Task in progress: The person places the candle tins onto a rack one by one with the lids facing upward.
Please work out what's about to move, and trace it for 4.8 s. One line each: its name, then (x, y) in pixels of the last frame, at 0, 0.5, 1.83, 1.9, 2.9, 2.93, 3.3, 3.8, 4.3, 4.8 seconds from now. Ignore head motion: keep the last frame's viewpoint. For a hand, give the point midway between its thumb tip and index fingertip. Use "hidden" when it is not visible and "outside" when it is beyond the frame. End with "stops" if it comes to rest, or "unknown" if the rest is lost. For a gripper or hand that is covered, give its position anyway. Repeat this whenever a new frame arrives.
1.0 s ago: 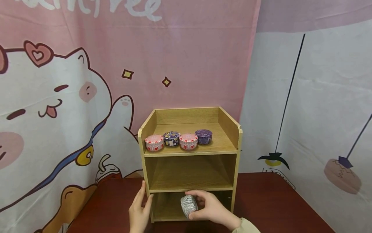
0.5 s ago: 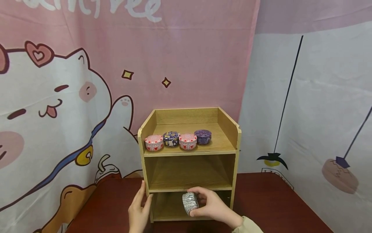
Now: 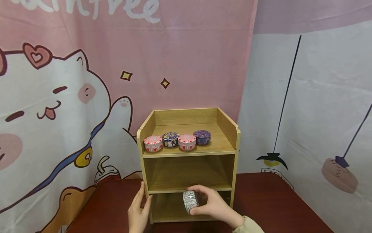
silver patterned candle tin: (190, 202) (191, 199) (193, 188) (194, 187) (198, 180) (198, 180) (200, 177) (205, 173) (209, 168) (213, 163)
right hand: (193, 201) (193, 197) (196, 186) (196, 186) (201, 179) (201, 179) (203, 176) (208, 172) (213, 167) (218, 162)

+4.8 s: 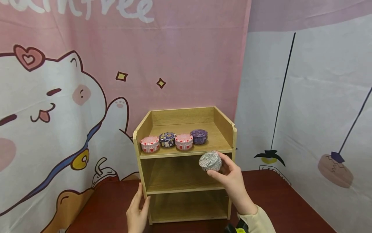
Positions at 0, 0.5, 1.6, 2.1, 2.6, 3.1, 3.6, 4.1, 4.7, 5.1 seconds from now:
silver patterned candle tin: (210, 162) (215, 156) (219, 147) (220, 145) (219, 144) (218, 143) (217, 143) (217, 143) (217, 143) (216, 140)
right hand: (215, 161) (220, 156) (225, 147) (224, 145) (224, 144) (223, 142) (223, 140) (223, 141) (220, 141) (220, 138)

